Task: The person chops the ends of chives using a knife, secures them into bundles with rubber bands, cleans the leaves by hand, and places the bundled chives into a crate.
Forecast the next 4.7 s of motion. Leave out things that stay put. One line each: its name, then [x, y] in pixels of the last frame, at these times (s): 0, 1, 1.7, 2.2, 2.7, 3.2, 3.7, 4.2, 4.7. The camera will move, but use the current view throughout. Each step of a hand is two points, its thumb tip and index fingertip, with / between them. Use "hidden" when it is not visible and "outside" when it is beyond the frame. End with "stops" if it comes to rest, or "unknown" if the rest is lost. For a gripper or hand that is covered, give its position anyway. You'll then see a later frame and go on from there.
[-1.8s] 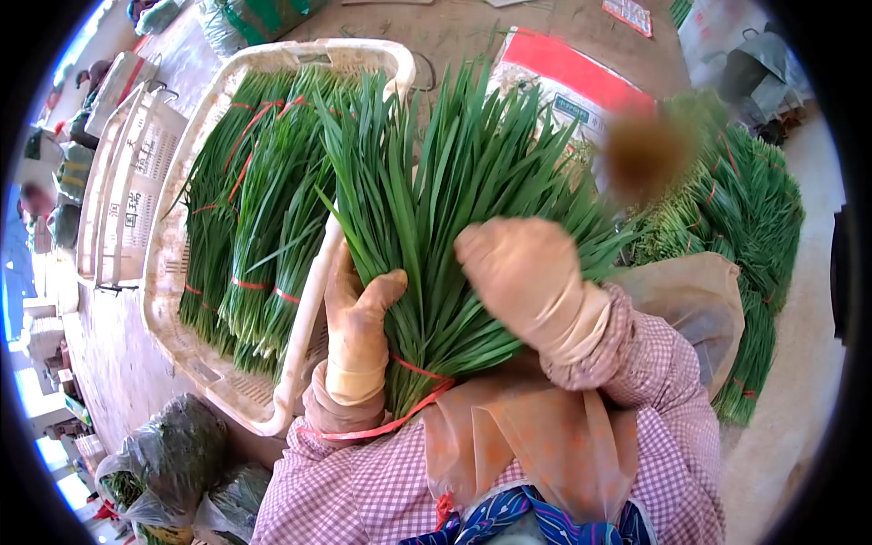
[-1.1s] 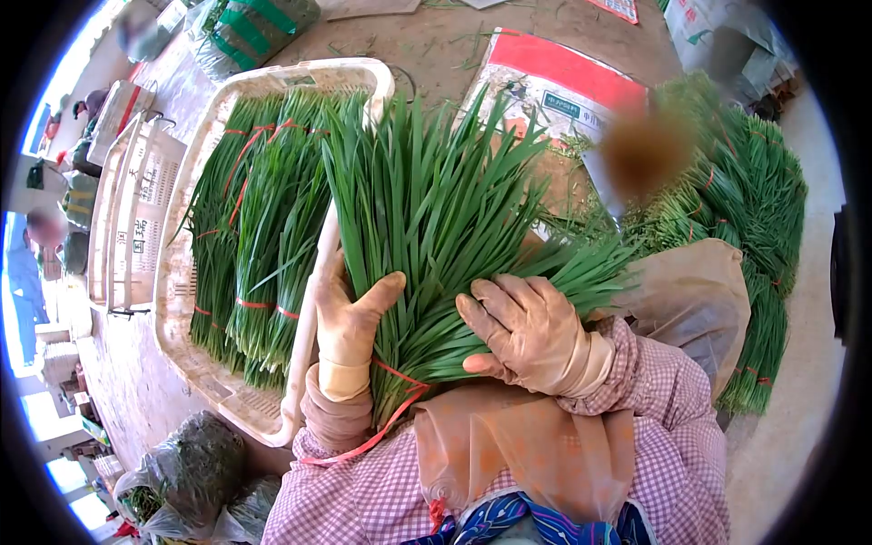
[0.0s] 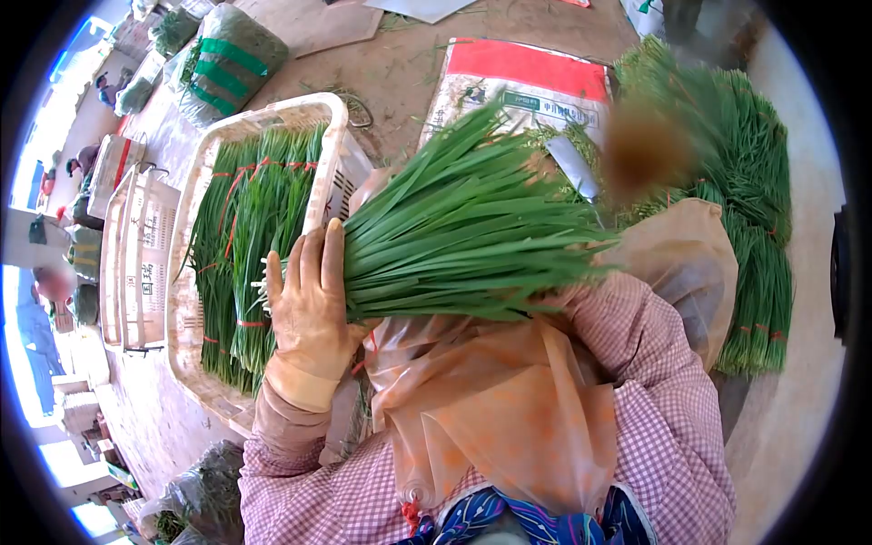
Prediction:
chive bundle tied with red band: [429, 252] [388, 269] [484, 120] [499, 164] [488, 185] [481, 185] [485, 191] [475, 176] [467, 189]
steel cleaver: [574, 168] [574, 168] [574, 168] [574, 168] [570, 161] [551, 172] [523, 163] [553, 150] [534, 159]
left hand: [380, 321]/[336, 223] [373, 327]/[348, 295] [509, 110]/[479, 51] [505, 176]/[503, 127] [504, 188]/[492, 152] [497, 185]/[483, 150] [501, 192]/[490, 153] [515, 194]/[494, 141] [513, 195]/[493, 158]
right hand: [492, 203]/[481, 143] [464, 282]/[457, 207] [462, 194]/[504, 83] [513, 207]/[510, 206] [592, 204]/[590, 177] [551, 187]/[552, 181] [548, 197]/[545, 185] [563, 182]/[564, 189] [555, 197]/[562, 198]

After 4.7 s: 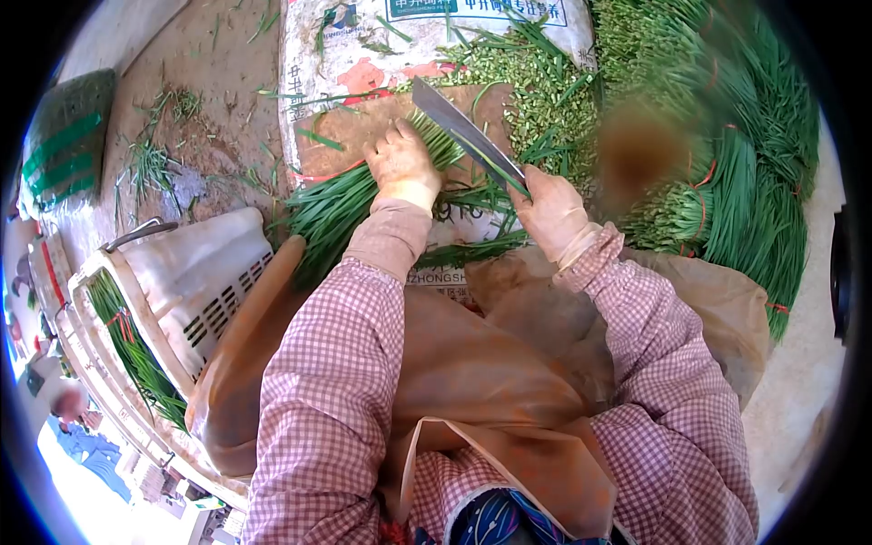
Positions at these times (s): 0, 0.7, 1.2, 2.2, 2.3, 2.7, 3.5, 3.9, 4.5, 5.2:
chive bundle tied with red band: [368, 188] [367, 183] [367, 180] [496, 542] outside outside outside outside outside outside
steel cleaver: [463, 131] [436, 116] [428, 106] [546, 118] [558, 120] stops
left hand: [442, 170]/[396, 120] [429, 168]/[406, 136] [431, 184]/[394, 108] outside/[236, 501] outside outside outside outside outside outside
right hand: [511, 188]/[523, 185] [482, 164]/[489, 163] [465, 149]/[478, 149] [563, 503]/[491, 437] [518, 539]/[398, 469] outside outside unknown

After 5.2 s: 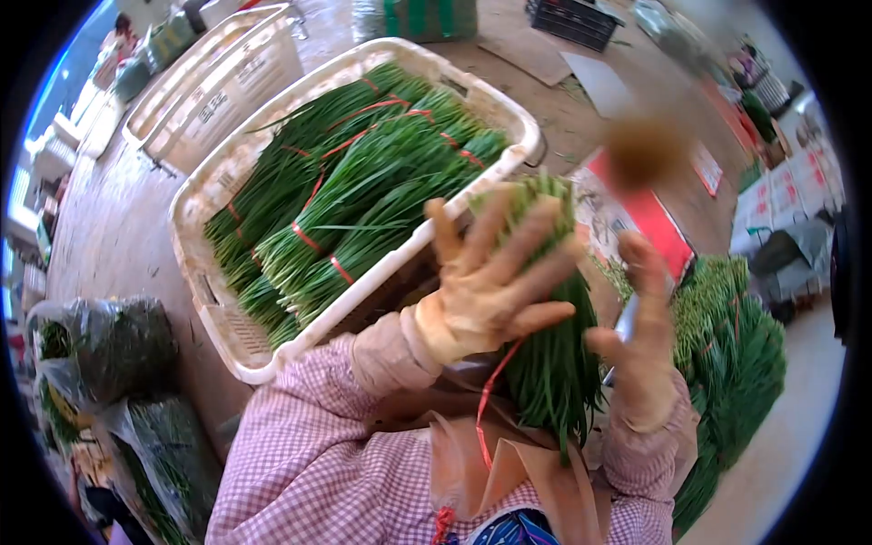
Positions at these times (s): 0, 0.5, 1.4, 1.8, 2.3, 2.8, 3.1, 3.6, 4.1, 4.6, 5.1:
chive bundle tied with red band: [545, 313] [607, 321] [675, 299] [681, 314] [667, 283] [637, 251] [635, 271] [607, 236] [295, 90] [300, 187] [328, 178]
left hand: [560, 302]/[568, 235] [604, 330]/[572, 249] [646, 317]/[639, 241] [654, 326]/[655, 268] [659, 324]/[650, 257] [612, 221]/[610, 204] [567, 179]/[583, 170] [640, 253]/[619, 195] [311, 233]/[293, 194] [345, 241]/[314, 204] [307, 207]/[287, 179]
right hand: [576, 337]/[633, 237] [546, 347]/[618, 276] [677, 310]/[683, 302] [654, 351]/[676, 316] [592, 331]/[660, 295] [593, 344]/[624, 310] [677, 390]/[677, 390] [578, 294]/[642, 223] [401, 76]/[352, 40] [317, 206]/[284, 194] [328, 204]/[303, 184]

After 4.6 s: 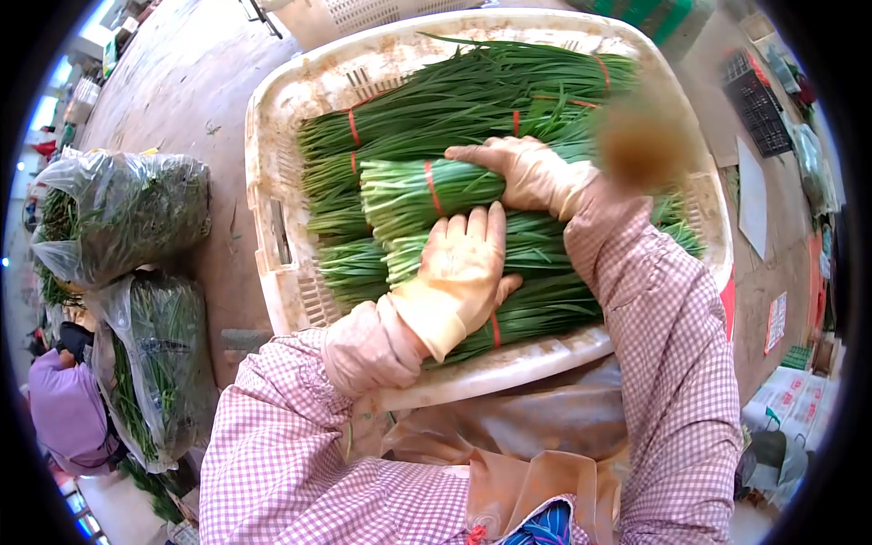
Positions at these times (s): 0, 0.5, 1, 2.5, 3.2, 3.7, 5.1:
chive bundle tied with red band: [490, 177] [519, 176] [488, 154] [657, 379] stops
chive bundle tied with red band: hidden hidden hidden outside [664, 484] [652, 495] [624, 464]
left hand: [510, 281]/[494, 207] [478, 198]/[466, 139] [462, 180]/[439, 141] outside [575, 496]/[661, 428] [664, 494]/[694, 449] [643, 422]/[655, 392]
right hand: [488, 199]/[447, 153] [500, 202]/[477, 151] outside outside [688, 504]/[700, 494] [715, 490]/[715, 481] [588, 515]/[624, 487]

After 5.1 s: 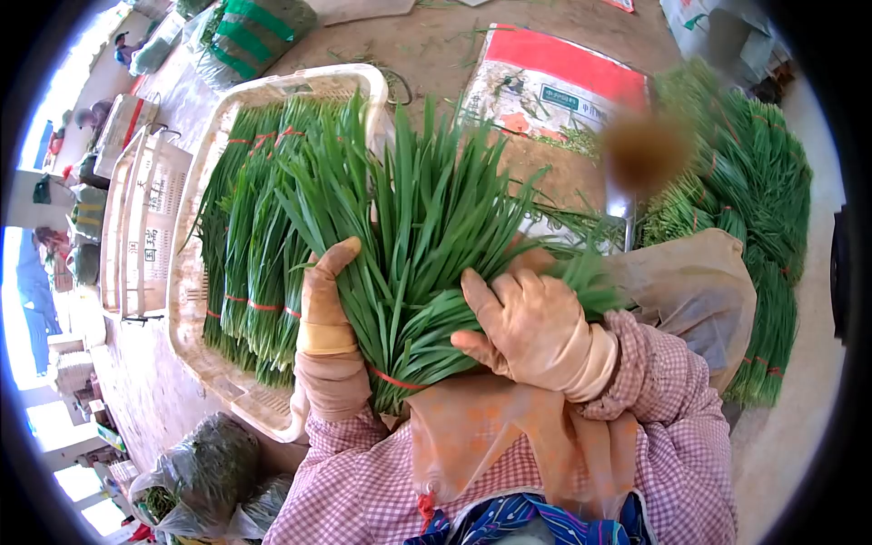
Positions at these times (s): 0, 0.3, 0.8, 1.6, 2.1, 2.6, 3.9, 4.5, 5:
chive bundle tied with red band: [416, 272] [409, 282] [471, 254] [474, 277] [469, 282] [502, 268] [514, 284] [489, 268] [490, 280]
left hand: [357, 244]/[365, 213] [354, 246]/[352, 211] [407, 461]/[344, 290] [413, 320]/[421, 248] [427, 322]/[442, 274] [425, 328]/[441, 265] [442, 388]/[446, 348] [482, 223]/[477, 178] [492, 228]/[480, 169]
right hand: [457, 341]/[475, 277] [476, 326]/[475, 259] [487, 259]/[473, 201] [588, 249]/[582, 231] [607, 223]/[596, 243] [610, 265]/[612, 258] [558, 313]/[561, 264] [582, 307]/[578, 283] [585, 252]/[584, 212]

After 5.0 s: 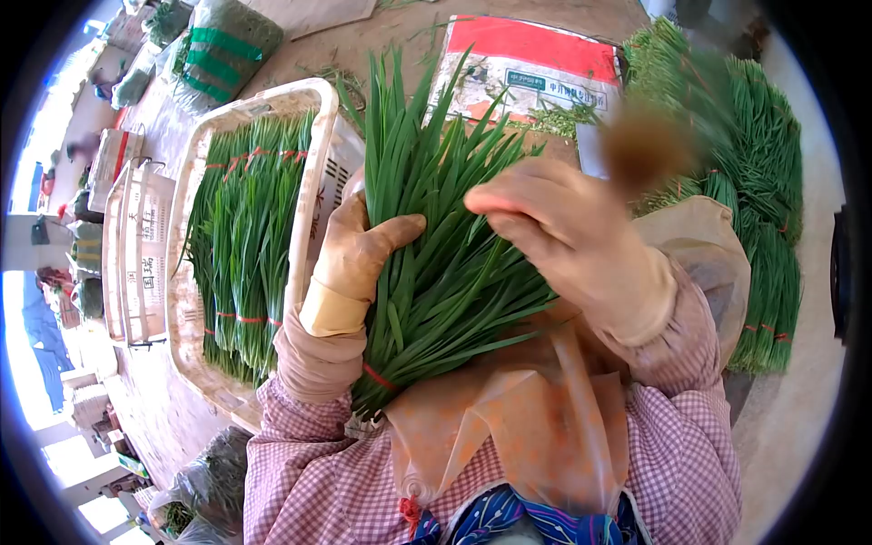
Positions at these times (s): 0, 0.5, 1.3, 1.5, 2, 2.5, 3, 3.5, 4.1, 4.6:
chive bundle tied with red band: [429, 272] [425, 275] [436, 278] [411, 307] [404, 301] [447, 164] [497, 124] [486, 156] stops
steel cleaver: [591, 151] [591, 151] [591, 151] [591, 151] [591, 151] [591, 151] [604, 150] [592, 163] [574, 132] [569, 132]
left hand: [421, 221]/[409, 165] [418, 230]/[395, 172] [424, 222]/[412, 163] [339, 174]/[350, 138] [390, 364]/[380, 304] [464, 197]/[452, 107] [520, 151]/[508, 93] [510, 181]/[494, 130] [528, 175]/[511, 122] [530, 177]/[505, 130]
right hand: [499, 233]/[488, 191] [446, 222]/[456, 210] [512, 159]/[517, 120] [470, 326]/[407, 255] [472, 303]/[465, 223] [589, 207]/[588, 122] [575, 168]/[575, 166] [604, 210]/[612, 190] [584, 173]/[590, 174] [576, 172]/[581, 176]

